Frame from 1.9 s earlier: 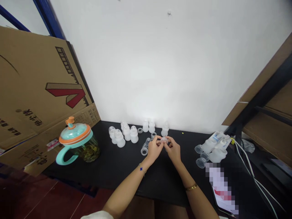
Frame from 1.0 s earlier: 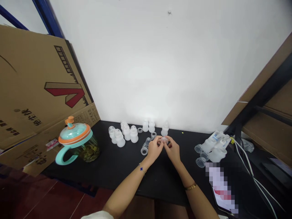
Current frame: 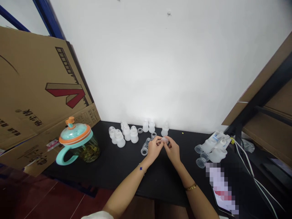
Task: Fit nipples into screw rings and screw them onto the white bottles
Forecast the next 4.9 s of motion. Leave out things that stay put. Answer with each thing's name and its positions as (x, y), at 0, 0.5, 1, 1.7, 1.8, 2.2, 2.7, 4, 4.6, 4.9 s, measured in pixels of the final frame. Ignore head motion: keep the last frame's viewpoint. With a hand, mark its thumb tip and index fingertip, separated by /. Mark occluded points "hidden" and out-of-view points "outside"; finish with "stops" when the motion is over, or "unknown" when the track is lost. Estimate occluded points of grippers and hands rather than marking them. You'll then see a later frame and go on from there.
right hand: (165, 141)/(164, 137) (165, 141)/(165, 137) (166, 141)/(164, 137) (165, 141)/(165, 138) (166, 141)/(165, 138) (165, 140)/(164, 141) (165, 140)/(164, 144) (165, 141)/(165, 148) (164, 141)/(163, 145) (164, 140)/(163, 145)

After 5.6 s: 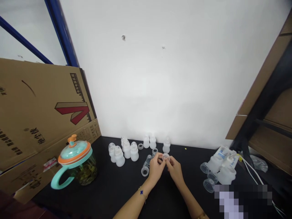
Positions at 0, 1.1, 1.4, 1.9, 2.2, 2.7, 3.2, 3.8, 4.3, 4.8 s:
right hand: (166, 158)/(166, 164) (166, 158)/(167, 165) (166, 158)/(167, 165) (166, 158)/(168, 165) (166, 158)/(166, 164) (167, 157)/(167, 155) stops

